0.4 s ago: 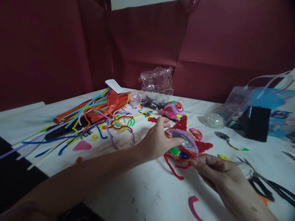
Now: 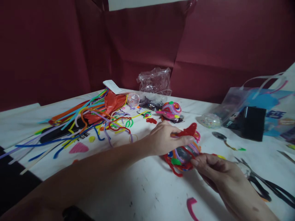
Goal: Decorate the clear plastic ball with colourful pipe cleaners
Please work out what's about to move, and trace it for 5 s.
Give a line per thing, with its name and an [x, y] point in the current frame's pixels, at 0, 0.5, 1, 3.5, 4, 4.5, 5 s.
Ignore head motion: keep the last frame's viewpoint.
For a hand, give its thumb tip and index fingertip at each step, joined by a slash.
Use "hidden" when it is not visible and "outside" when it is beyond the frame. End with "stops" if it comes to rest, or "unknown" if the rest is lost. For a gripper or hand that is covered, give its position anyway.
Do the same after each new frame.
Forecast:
red pipe cleaner: [172, 165] [176, 157] [175, 167] hidden [176, 172] [176, 170] [176, 168]
left hand: [193, 138]/[184, 137] [189, 162]/[185, 143] [191, 152]/[182, 145] [185, 150]/[183, 139] [185, 149]/[182, 139] [183, 148]/[182, 141] [186, 149]/[181, 139]

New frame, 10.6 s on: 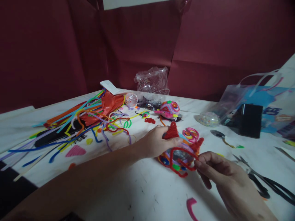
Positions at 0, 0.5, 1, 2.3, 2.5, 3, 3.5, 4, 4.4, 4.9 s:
clear ball decorated with red fins: [177, 153] [178, 154] [178, 154] [179, 157] stops
red pipe cleaner: [171, 161] [173, 161] [170, 165] [170, 169] [170, 170] [170, 171] [172, 170] [173, 185] stops
left hand: [183, 139]/[178, 141] [180, 134]/[179, 136] [178, 150]/[179, 139] [179, 150]/[173, 142] [179, 149]/[172, 142] [179, 152]/[176, 144] [180, 152]/[176, 145] [185, 159]/[176, 144] [183, 157]/[177, 142] [182, 156]/[176, 142]
right hand: [196, 159]/[195, 167] [194, 158]/[195, 166] [196, 157]/[196, 168] [192, 157]/[193, 163] [191, 157]/[193, 162] [192, 157]/[196, 162] [194, 156]/[193, 160] [191, 162]/[185, 158] [205, 165]/[202, 164] [199, 164]/[197, 163]

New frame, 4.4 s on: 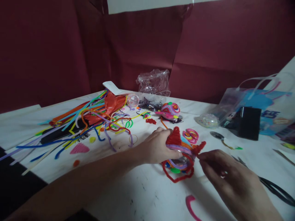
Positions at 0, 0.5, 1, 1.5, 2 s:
right hand: [204, 162]/[201, 162] [199, 162]/[196, 162] [194, 165]/[189, 164] [192, 164]/[191, 170] [196, 162]/[199, 169]

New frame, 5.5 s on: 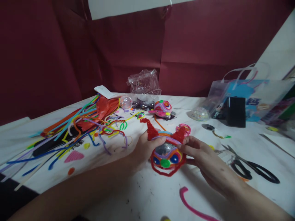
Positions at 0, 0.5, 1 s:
clear ball decorated with red fins: [166, 152] [158, 151] [159, 152]
red pipe cleaner: [167, 174] [159, 175] [156, 177]
right hand: [176, 144]/[181, 146] [171, 148]/[172, 147] [167, 148]/[166, 146]

